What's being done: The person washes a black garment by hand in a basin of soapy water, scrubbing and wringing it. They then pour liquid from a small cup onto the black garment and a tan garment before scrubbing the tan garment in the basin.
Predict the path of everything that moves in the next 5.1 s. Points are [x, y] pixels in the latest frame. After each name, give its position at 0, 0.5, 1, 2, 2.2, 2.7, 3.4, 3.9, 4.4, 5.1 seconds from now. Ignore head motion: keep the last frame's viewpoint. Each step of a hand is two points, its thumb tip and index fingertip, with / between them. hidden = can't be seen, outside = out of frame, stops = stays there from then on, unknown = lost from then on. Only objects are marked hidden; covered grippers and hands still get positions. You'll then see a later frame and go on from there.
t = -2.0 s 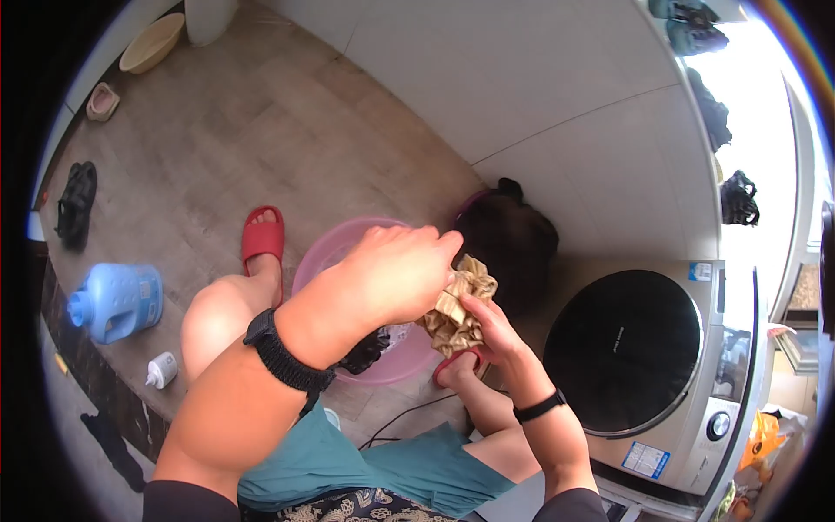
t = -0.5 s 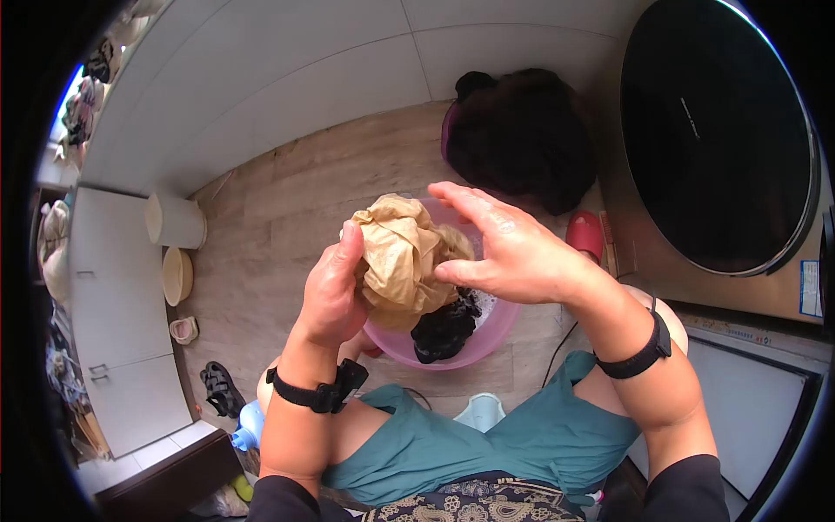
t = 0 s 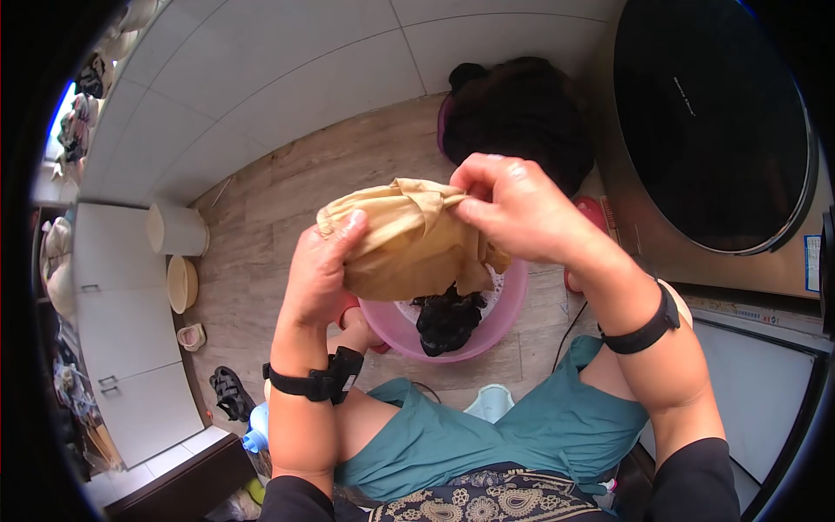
tan shorts: [407, 241] [397, 238] [414, 244] [432, 236] [446, 218] [439, 204] [414, 228] [406, 220] [404, 213] [428, 209]
left hand: [364, 212]/[385, 204] [357, 213]/[376, 198] [384, 212]/[438, 218] [411, 237]/[411, 218] [414, 249]/[395, 224] [365, 202]/[381, 189] [315, 203]/[338, 186] [311, 203]/[330, 189] [325, 211]/[330, 185] [339, 215]/[344, 200]
right hand: [458, 210]/[456, 199] [463, 210]/[463, 196] [404, 287]/[410, 206] [442, 199]/[425, 180] [434, 171]/[417, 157] [487, 173]/[482, 120] [505, 210]/[487, 176] [484, 231]/[471, 204] [450, 217]/[447, 184] [489, 146]/[485, 135]

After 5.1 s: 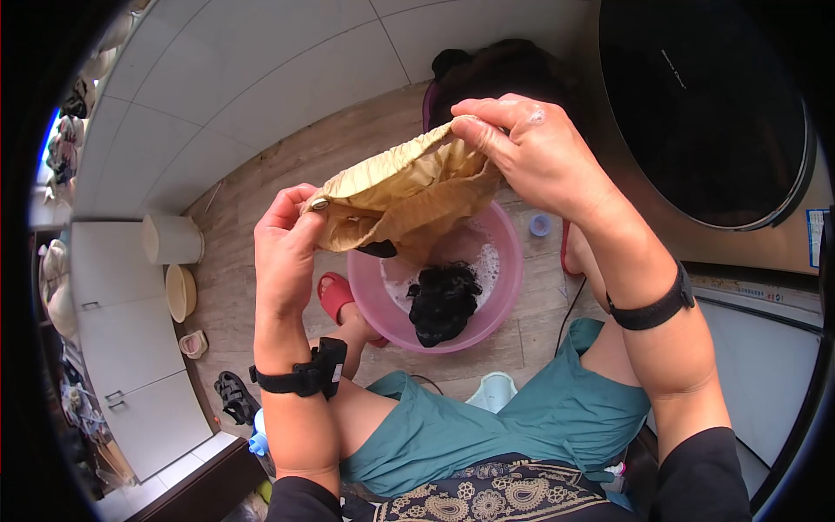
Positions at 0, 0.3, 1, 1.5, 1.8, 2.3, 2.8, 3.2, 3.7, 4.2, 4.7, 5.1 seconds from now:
tan shorts: [407, 196] [422, 199] [422, 196] [417, 202] [419, 207] [422, 194] [422, 202] [429, 209] [431, 208] [424, 206] [396, 225] [407, 221]
left hand: [319, 209]/[323, 194] [331, 232]/[333, 221] [322, 227]/[329, 203] [337, 232]/[335, 198] [337, 252]/[334, 213] [324, 253]/[327, 220] [330, 259]/[338, 239] [358, 246]/[356, 216] [337, 254]/[349, 253] [339, 236]/[326, 251] [299, 228]/[283, 240] [299, 227]/[294, 221]
right hand: [464, 125]/[461, 116] [460, 126]/[464, 109] [476, 136]/[467, 110] [499, 132]/[483, 110] [491, 132]/[484, 112] [492, 99]/[482, 80] [499, 103]/[485, 90] [494, 109]/[479, 99] [491, 114]/[477, 101] [490, 116]/[478, 113] [476, 185]/[475, 173] [465, 156]/[471, 172]

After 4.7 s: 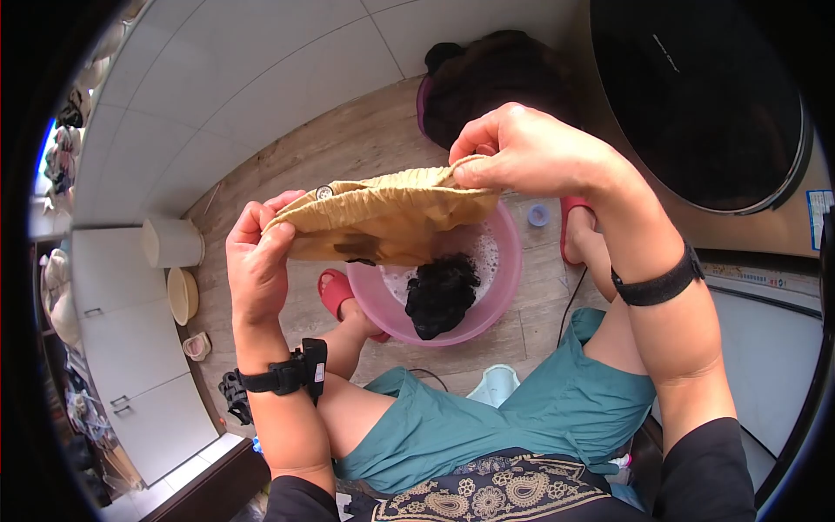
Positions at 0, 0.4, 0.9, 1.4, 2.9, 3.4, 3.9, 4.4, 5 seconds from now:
tan shorts: [385, 215] [396, 211] [430, 204] [446, 216] [368, 207] [360, 206] [355, 217] [395, 223] [383, 195]
left hand: [288, 222]/[274, 235] [290, 222]/[285, 216] [360, 240]/[361, 194] [424, 252]/[408, 213] [264, 203]/[314, 159] [266, 182]/[317, 161] [325, 189]/[363, 175] [333, 185]/[393, 171] [334, 209]/[338, 198]
right hand: [465, 172]/[464, 161] [451, 143]/[459, 159] [415, 148]/[419, 167] [400, 192]/[409, 182] [380, 119]/[382, 128] [379, 137]/[369, 132] [340, 212]/[344, 162] [382, 137]/[386, 133] [385, 87]/[350, 111]

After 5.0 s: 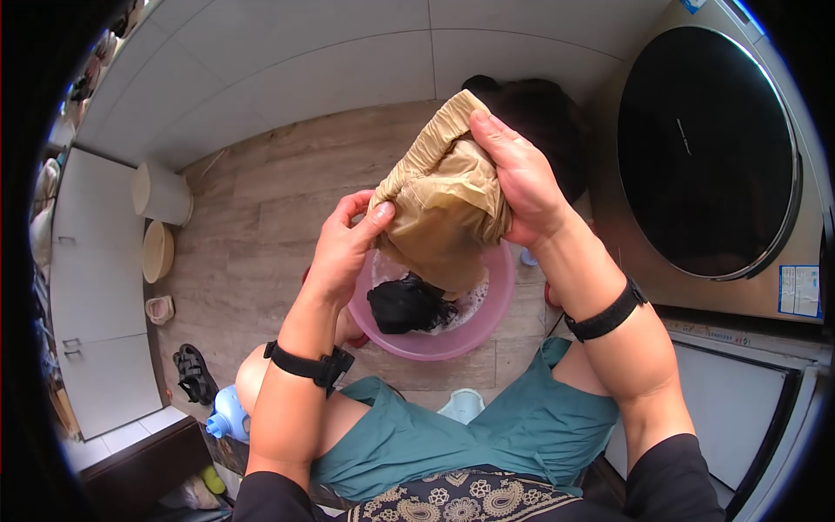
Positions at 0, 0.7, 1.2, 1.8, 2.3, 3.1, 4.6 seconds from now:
tan shorts: [441, 202] [460, 203] [439, 222] [416, 234] [368, 221] [371, 215] [331, 275]
small translucent blue cup: [527, 257] [527, 257] [527, 257] [527, 257] [527, 257] [531, 196] [168, 328]
left hand: [385, 202]/[382, 194] [402, 232]/[457, 223] [398, 233]/[428, 210] [356, 216]/[413, 200] [306, 195]/[351, 175] [328, 200]/[372, 182] [290, 233]/[335, 208]
right hand: [482, 111]/[444, 119] [502, 113]/[456, 118] [480, 114]/[451, 121] [488, 135]/[472, 155] [524, 245]/[538, 222] [529, 206]/[545, 183] [336, 249]/[229, 197]

